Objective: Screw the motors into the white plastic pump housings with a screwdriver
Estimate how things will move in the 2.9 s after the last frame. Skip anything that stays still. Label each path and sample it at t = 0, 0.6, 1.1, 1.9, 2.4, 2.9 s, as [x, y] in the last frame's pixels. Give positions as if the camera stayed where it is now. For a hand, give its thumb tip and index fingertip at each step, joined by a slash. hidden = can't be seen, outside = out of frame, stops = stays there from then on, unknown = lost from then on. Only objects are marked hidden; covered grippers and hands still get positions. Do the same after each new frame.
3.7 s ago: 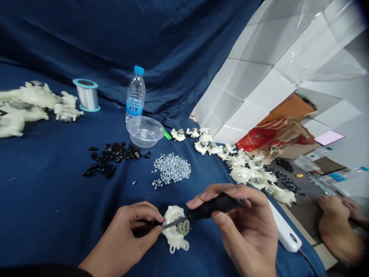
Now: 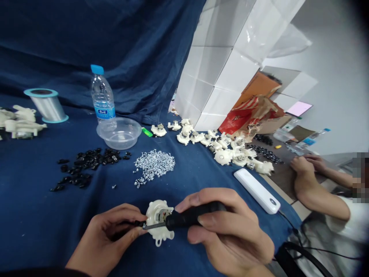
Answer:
black-handled screwdriver: [186, 219] [188, 216] [187, 216] [181, 216] [183, 227] [177, 229]
right hand: [187, 231]/[203, 218] [190, 227]/[208, 217] [193, 231]/[201, 223] [194, 223]/[200, 214] [194, 240]/[198, 240] [180, 248]/[197, 232]

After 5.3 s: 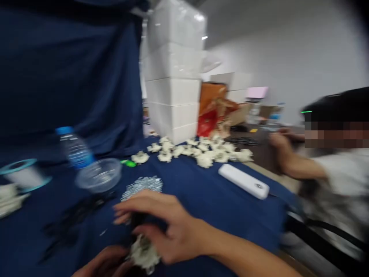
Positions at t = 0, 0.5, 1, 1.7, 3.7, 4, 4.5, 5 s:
black-handled screwdriver: [136, 223] [136, 223] [132, 224] [126, 225] [142, 208] [135, 211] [136, 211] [142, 204]
white pump housing with motor: hidden [135, 238] [142, 241] [137, 245] [141, 241] [135, 246] stops
small black plastic clip: hidden hidden [123, 254] [117, 260] [122, 255] [115, 260] [114, 260] [117, 259]
right hand: [130, 232]/[110, 216] [142, 225]/[126, 209] unknown

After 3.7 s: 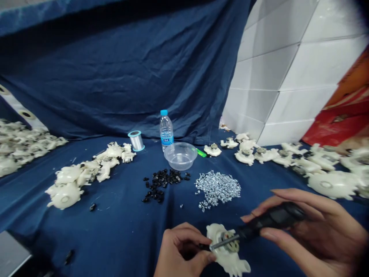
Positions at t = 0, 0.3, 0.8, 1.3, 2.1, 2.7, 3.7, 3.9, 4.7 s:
black-handled screwdriver: [261, 225] [256, 225] [256, 225] [255, 218] [250, 212] [251, 213] [257, 204] [258, 203] [224, 190]
white pump housing with motor: [227, 249] [226, 253] [224, 251] [226, 252] [225, 245] [218, 236] stops
small black plastic clip: [205, 247] [203, 249] [204, 249] [207, 251] [205, 240] [200, 236] [194, 231] stops
left hand: [216, 255]/[209, 243] [216, 256]/[214, 251] [216, 255]/[216, 249] [208, 253]/[216, 243] [210, 241]/[211, 231] [206, 241]/[198, 227] [196, 233]/[189, 223] [197, 233]/[188, 225] [199, 234]/[191, 225]
right hand: [260, 216]/[269, 195] [268, 218]/[267, 189] [257, 223]/[261, 189] [260, 210]/[262, 181] [255, 200]/[257, 180] [256, 204]/[259, 185] [266, 192]/[276, 173] [267, 193]/[276, 175] [220, 182]/[222, 164]

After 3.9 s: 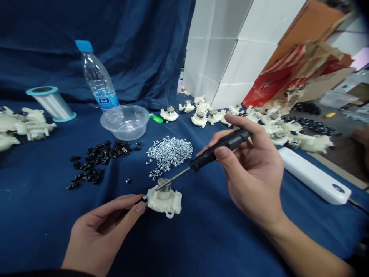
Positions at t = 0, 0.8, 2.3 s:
black-handled screwdriver: [206, 158] [167, 150] [161, 151]
left hand: [142, 204]/[136, 196] [145, 203]/[138, 196] [148, 203]/[141, 201]
right hand: [216, 144]/[229, 119] [164, 140]/[165, 112] [162, 144]/[156, 110]

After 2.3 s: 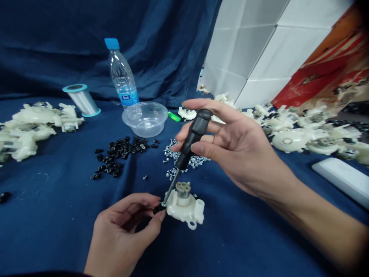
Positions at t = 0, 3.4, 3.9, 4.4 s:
black-handled screwdriver: [187, 152] hidden hidden [223, 196]
white pump housing with motor: [185, 205] [168, 203] stops
small black plastic clip: [159, 209] [159, 194] stops
left hand: [167, 206]/[159, 202] [165, 187]/[162, 192] [165, 185]/[164, 191] [159, 175]/[165, 192]

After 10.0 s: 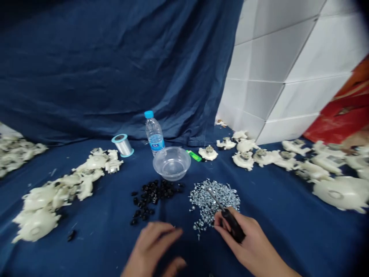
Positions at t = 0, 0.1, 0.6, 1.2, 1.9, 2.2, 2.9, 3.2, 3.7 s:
black-handled screwdriver: [228, 216] [230, 216] [233, 210] [242, 208] [272, 201] [274, 213] [270, 206] [258, 208] [244, 220]
white pump housing with motor: [85, 187] [85, 187] [81, 188] [173, 238] outside outside outside stops
left hand: [173, 253]/[176, 233] [122, 214]/[126, 198] [90, 192]/[84, 183] [174, 247]/[174, 208] [231, 275]/[217, 232] outside/[237, 254] [211, 276]/[213, 251] outside outside
right hand: [216, 221]/[216, 225] [217, 222]/[217, 225] [219, 218]/[223, 226] [225, 218]/[233, 224] [248, 212]/[255, 214] [257, 253]/[268, 232] [252, 235]/[266, 222] [243, 240]/[257, 227] [233, 258]/[249, 245]

